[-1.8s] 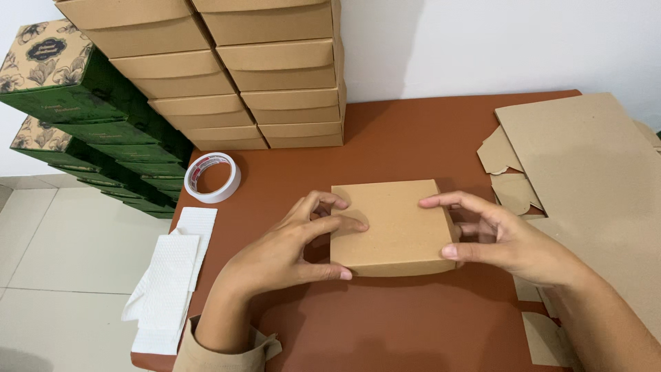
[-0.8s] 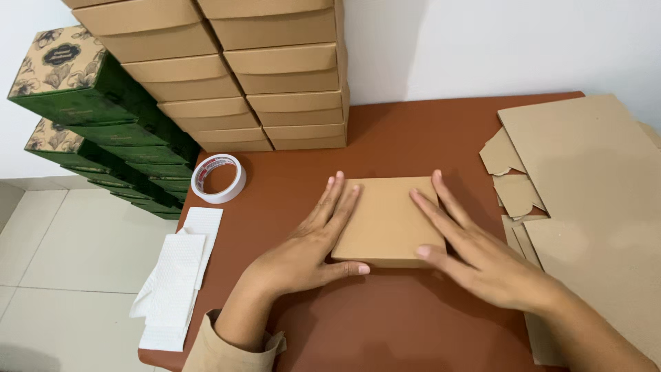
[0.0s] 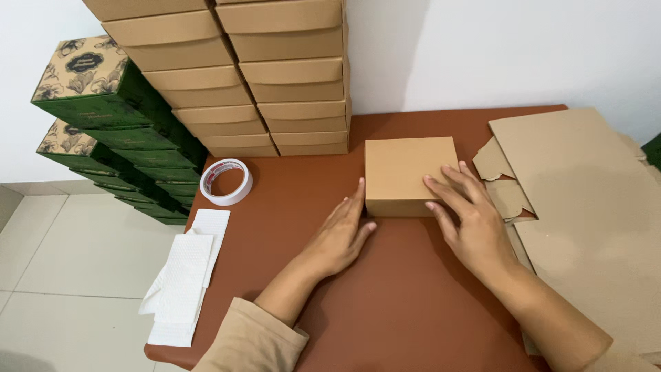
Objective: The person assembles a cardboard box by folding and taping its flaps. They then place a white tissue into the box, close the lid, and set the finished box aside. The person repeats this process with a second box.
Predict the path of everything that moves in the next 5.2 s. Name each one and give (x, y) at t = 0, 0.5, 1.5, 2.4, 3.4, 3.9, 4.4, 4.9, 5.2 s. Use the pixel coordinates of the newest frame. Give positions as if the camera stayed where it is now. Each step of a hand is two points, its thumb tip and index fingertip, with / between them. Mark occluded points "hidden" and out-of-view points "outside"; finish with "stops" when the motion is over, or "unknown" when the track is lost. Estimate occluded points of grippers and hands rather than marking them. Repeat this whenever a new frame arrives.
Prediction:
assembled brown cardboard box: (410, 176) (392, 131) (385, 117) stops
flat die-cut cardboard box blank: (587, 217) (587, 217) (587, 217) (587, 217) (587, 217) (602, 226) (628, 216) (597, 233) (431, 278)
left hand: (372, 229)/(362, 181) (380, 237)/(372, 194) (387, 236)/(386, 199) (399, 275)/(384, 230) (399, 278)/(382, 226) (400, 277)/(383, 226) (397, 278)/(380, 228) (409, 311)/(411, 237) (355, 302)/(333, 242)
right hand: (429, 206)/(424, 182) (408, 152)/(403, 132) (394, 145)/(399, 109) (400, 265)/(419, 215) (530, 276)/(554, 253) (566, 282)/(564, 273) (646, 261)/(642, 258) outside outside/(363, 346)

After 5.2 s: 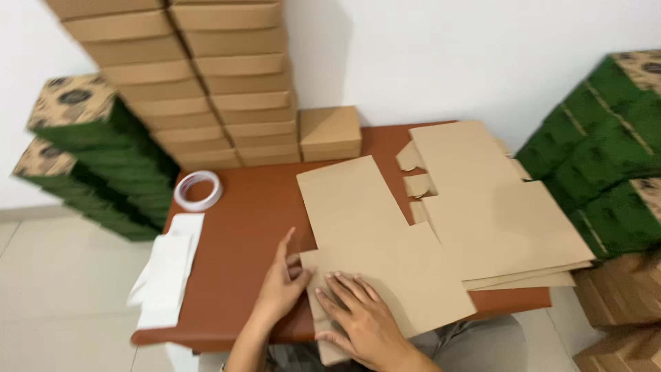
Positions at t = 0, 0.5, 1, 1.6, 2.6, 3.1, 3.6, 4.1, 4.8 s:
flat die-cut cardboard box blank: (372, 253) (327, 258) (334, 242) (332, 240) (334, 239) (334, 250) (339, 257) (335, 251) (328, 252)
left hand: (311, 269)/(292, 228) (318, 370)/(315, 304) (294, 306)/(291, 303) (276, 297)/(279, 289) (276, 293)/(279, 287) (300, 351)/(286, 289) (268, 300)/(264, 314) (276, 263)/(263, 278) (271, 279)/(275, 259)
right hand: (315, 334)/(315, 292) (381, 338)/(345, 295) (368, 293)/(368, 280) (384, 325)/(376, 295) (392, 322)/(385, 294) (391, 334)/(382, 282) (411, 285)/(441, 298) (381, 247)/(395, 223) (337, 326)/(331, 294)

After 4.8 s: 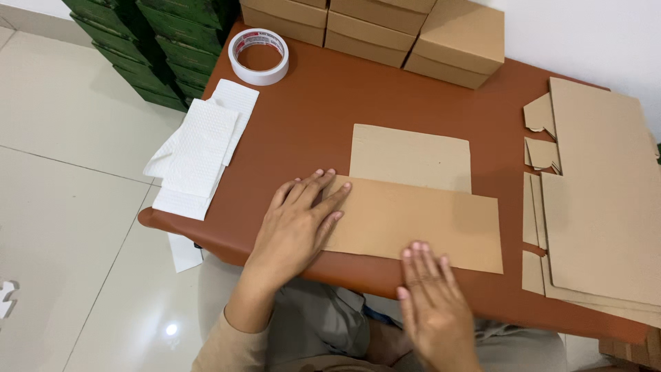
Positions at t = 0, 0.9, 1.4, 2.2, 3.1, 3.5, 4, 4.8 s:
flat die-cut cardboard box blank: (411, 202) (415, 206) (419, 208) (435, 255) (405, 218) (420, 222) (417, 202) (414, 198)
left hand: (339, 211)/(349, 187) (331, 211)/(345, 189) (323, 212)/(345, 187) (414, 347)/(387, 243) (415, 361)/(432, 279) (376, 303)/(403, 303) (379, 282)/(356, 281) (348, 289)/(353, 287)
right hand: (399, 293)/(406, 255) (488, 295)/(487, 266) (327, 276)/(330, 246) (426, 265)/(433, 220) (438, 328)/(444, 283) (469, 315)/(461, 306) (434, 293)/(440, 279) (361, 316)/(360, 282)

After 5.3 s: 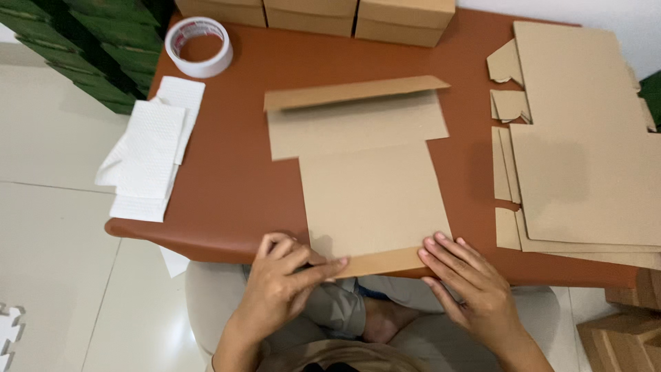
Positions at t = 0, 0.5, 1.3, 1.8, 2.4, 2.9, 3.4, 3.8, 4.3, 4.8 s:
flat die-cut cardboard box blank: (367, 176) (372, 186) (366, 174) (378, 174) (377, 176) (388, 187) (392, 231) (393, 206) (393, 169) (360, 176)
left hand: (322, 267)/(346, 258) (323, 244)/(314, 239) (321, 211)/(329, 191) (315, 204)/(329, 183) (303, 200)/(317, 164) (336, 246)/(304, 162) (340, 257)/(364, 233) (325, 241)/(324, 247) (365, 279)/(313, 192) (265, 189)/(196, 147)
right hand: (426, 279)/(420, 252) (468, 226)/(446, 222) (399, 186)/(389, 163) (316, 257)/(316, 218) (416, 257)/(427, 221) (413, 218)/(453, 158) (433, 282)/(424, 280) (435, 250)/(432, 215) (377, 251)/(375, 240) (418, 272)/(427, 221)

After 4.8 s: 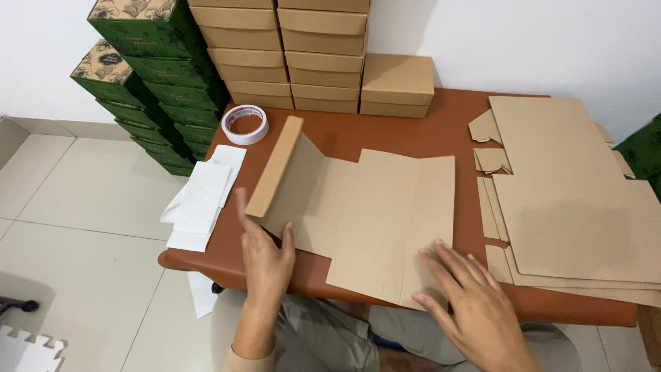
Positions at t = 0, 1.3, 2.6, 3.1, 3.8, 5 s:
left hand: (287, 226)/(238, 193) (335, 289)/(358, 257) (345, 234)/(360, 227) (335, 235)/(358, 227) (347, 252)/(370, 235) (412, 296)/(416, 258)
right hand: (415, 298)/(420, 253) (407, 292)/(397, 269) (362, 286)/(364, 250) (356, 299)/(359, 255) (454, 294)/(432, 275) (411, 294)/(413, 264)

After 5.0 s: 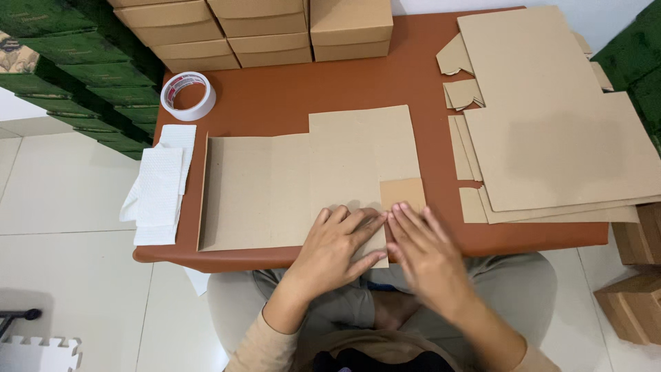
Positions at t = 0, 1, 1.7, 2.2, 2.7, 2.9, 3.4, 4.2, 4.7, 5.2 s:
flat die-cut cardboard box blank: (320, 184) (342, 194) (345, 171) (349, 168) (353, 167) (348, 168) (359, 193) (366, 193) (367, 187) (368, 187)
left hand: (385, 253)/(386, 214) (358, 271)/(391, 268) (284, 271)/(288, 246) (292, 264)/(284, 242) (280, 238)/(271, 236) (274, 235)/(269, 222) (255, 230)/(271, 219) (256, 225)/(271, 213) (310, 230)/(300, 234) (299, 221)/(304, 216)
right hand: (386, 249)/(385, 219) (470, 181)/(441, 157) (326, 261)/(321, 259) (333, 264)/(301, 239) (303, 233)/(303, 198) (298, 234)/(290, 218) (277, 273)/(274, 240) (343, 283)/(319, 235) (357, 217)/(352, 195) (370, 244)/(354, 236)

